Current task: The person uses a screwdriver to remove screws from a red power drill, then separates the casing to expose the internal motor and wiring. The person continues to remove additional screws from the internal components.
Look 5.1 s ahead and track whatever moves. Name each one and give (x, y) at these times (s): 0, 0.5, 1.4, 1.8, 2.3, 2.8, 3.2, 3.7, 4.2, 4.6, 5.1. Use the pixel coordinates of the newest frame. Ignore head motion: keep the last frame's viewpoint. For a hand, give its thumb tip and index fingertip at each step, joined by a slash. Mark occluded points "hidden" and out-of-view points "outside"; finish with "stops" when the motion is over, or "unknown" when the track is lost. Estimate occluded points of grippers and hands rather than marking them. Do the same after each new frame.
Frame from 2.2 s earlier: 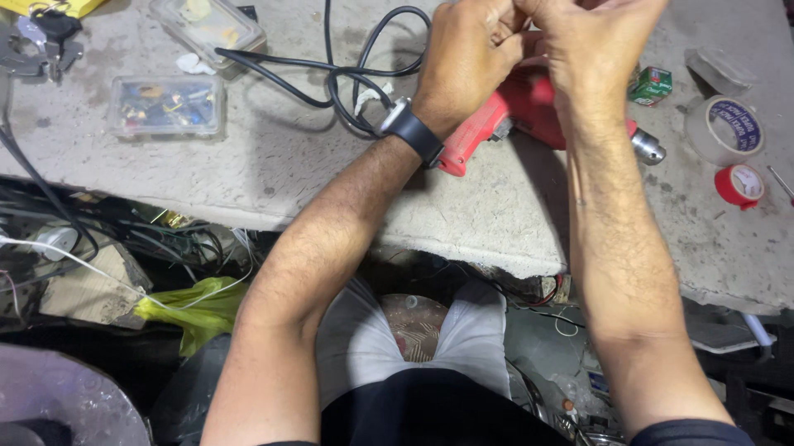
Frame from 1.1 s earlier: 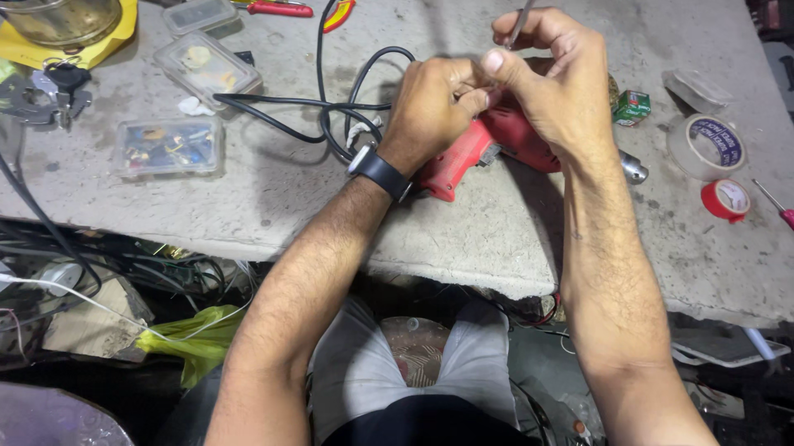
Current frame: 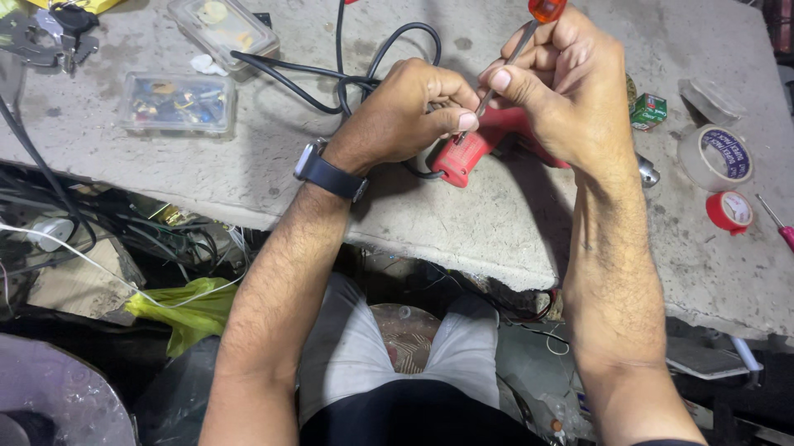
large screwdriver with translucent red handle: (531, 27) (489, 61) (507, 126) (533, 107) (521, 109) (544, 85) (577, 97) (643, 129) (582, 116) (576, 119) (560, 114)
left hand: (474, 119)/(472, 114) (472, 143)/(454, 141) (471, 208)/(465, 186) (477, 192)/(468, 172) (480, 198)/(463, 180) (486, 72)/(521, 55) (629, 122)/(583, 82) (697, 140)/(678, 105) (556, 175)/(559, 169) (538, 183)/(514, 147) (538, 201)/(505, 106)
right hand: (494, 69)/(514, 59) (456, 99)/(474, 83) (471, 170)/(487, 138) (639, 64)/(665, 40) (607, 35)/(614, 54) (635, 22)/(641, 69) (761, 74)/(762, 104) unknown

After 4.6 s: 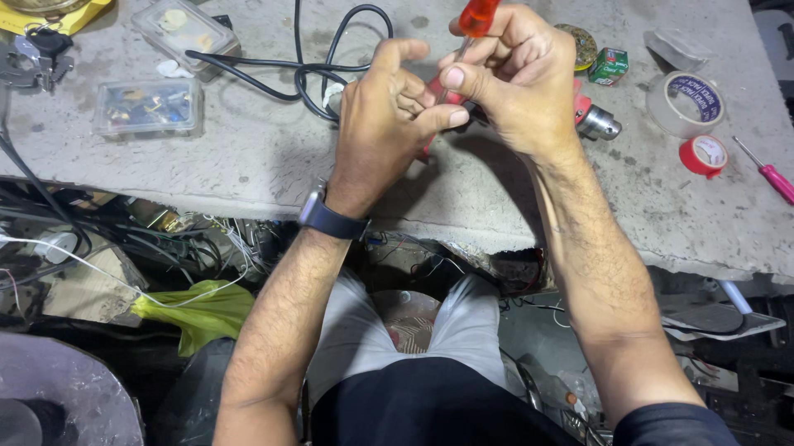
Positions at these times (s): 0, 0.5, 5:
large screwdriver with translucent red handle: (469, 40) (457, 38) outside
left hand: (455, 105)/(430, 76) (459, 122)/(418, 41) outside
right hand: (443, 67)/(457, 37) (439, 76)/(440, 42) outside

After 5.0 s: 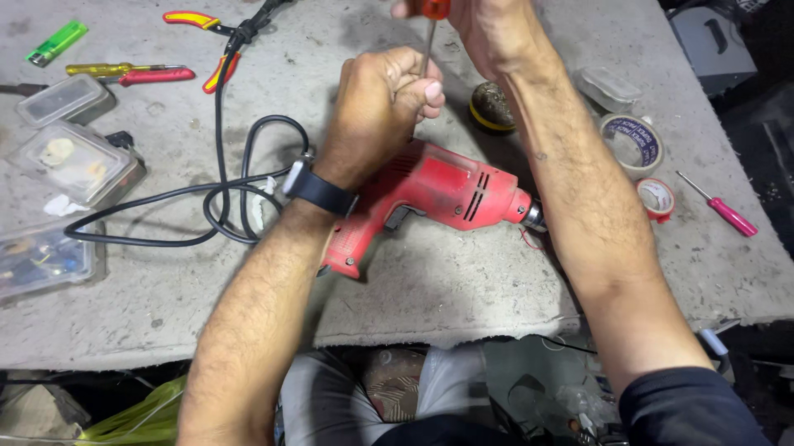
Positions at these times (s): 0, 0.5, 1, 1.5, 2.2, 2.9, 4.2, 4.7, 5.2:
large screwdriver with translucent red handle: (433, 22) (385, 61) (378, 51) (376, 49) (370, 55) (545, 96) hidden hidden hidden
left hand: (436, 85)/(432, 91) (408, 119)/(375, 114) (374, 131)/(374, 128) (380, 134)/(373, 98) (378, 147)/(357, 77) (399, 177)/(411, 133) (480, 213)/(469, 213) (460, 224)/(450, 229) (464, 227)/(440, 232)
right hand: (395, 23)/(385, 0) (359, 93)/(383, 92) (354, 79)/(372, 86) (358, 89)/(373, 69) (347, 99)/(359, 75) (497, 131)/(513, 132) unknown

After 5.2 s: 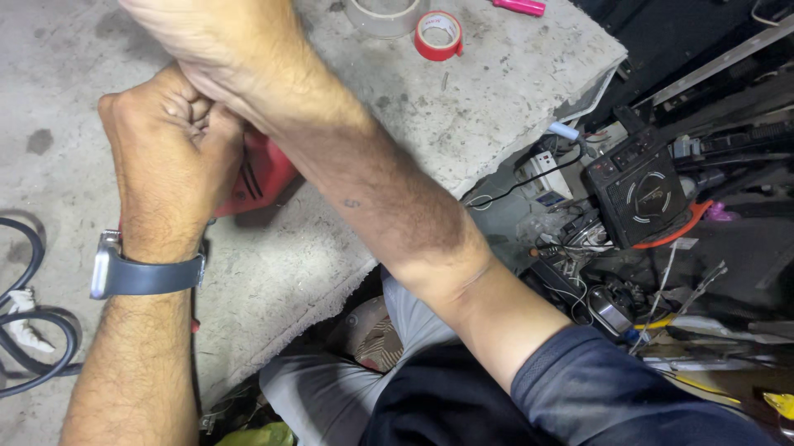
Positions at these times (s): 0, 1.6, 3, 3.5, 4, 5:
red corded power drill: (238, 180) (238, 180) (238, 180) (238, 180) (246, 171) (251, 164)
large screwdriver with translucent red handle: hidden (156, 17) (233, 6) outside (355, 97) (333, 80)
left hand: (244, 86)/(228, 106) (232, 74)/(229, 91) (246, 104)/(174, 29) (256, 141)/(210, 70) (313, 241)/(273, 174) (305, 214)/(276, 153)

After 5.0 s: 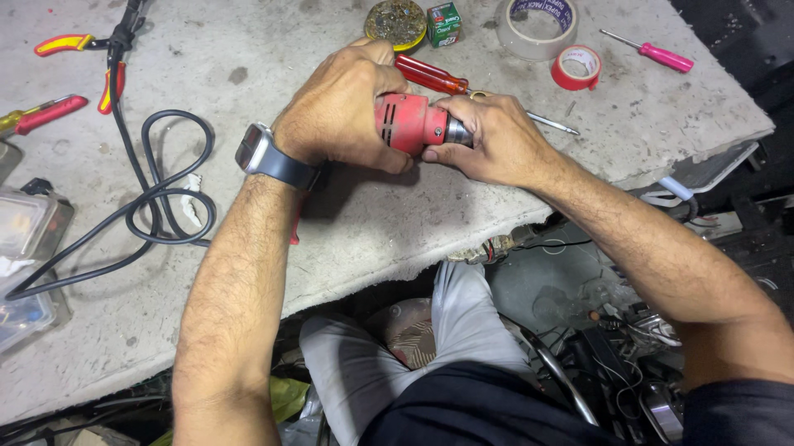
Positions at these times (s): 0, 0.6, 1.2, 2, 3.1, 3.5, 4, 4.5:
red corded power drill: (366, 124) (341, 111) (283, 47) (230, 45) (179, 43) (261, 89) stops
large screwdriver with translucent red handle: (469, 90) (469, 90) (469, 90) (469, 90) (396, 14) outside (398, 3) (354, 39)
left hand: (400, 164)/(395, 110) (320, 177)/(322, 136) (255, 87)/(230, 40) (202, 102)/(172, 57) (132, 80)/(153, 84) (209, 105)/(222, 106) stops
right hand: (428, 162)/(431, 119) (430, 136)/(442, 81) (365, 86)/(371, 28) unknown

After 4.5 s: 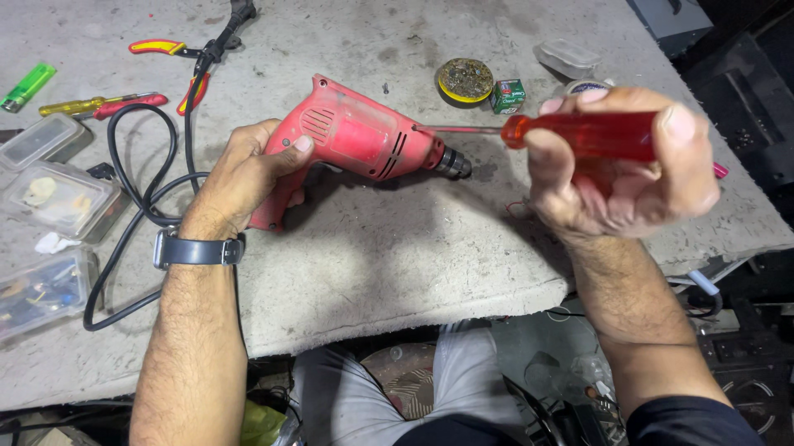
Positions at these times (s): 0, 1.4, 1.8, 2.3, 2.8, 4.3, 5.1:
red corded power drill: (341, 134) (344, 136) (341, 136) (350, 155) (389, 198) (380, 189) (380, 189)
large screwdriver with translucent red handle: (509, 131) (506, 68) (499, 76) (505, 105) (550, 115) (544, 107) (556, 108)
left hand: (309, 145)/(312, 150) (314, 134)/(311, 148) (313, 135)/(309, 153) (339, 194)/(327, 177) (381, 229)/(336, 174) (536, 156)/(522, 158) (536, 177)/(501, 162)
right hand: (525, 169)/(668, 139) (478, 97)/(484, 79) (462, 103)/(478, 80) (472, 129)/(478, 120) (513, 158)/(522, 151) (601, 61)/(557, 76) (519, 140)/(528, 113)

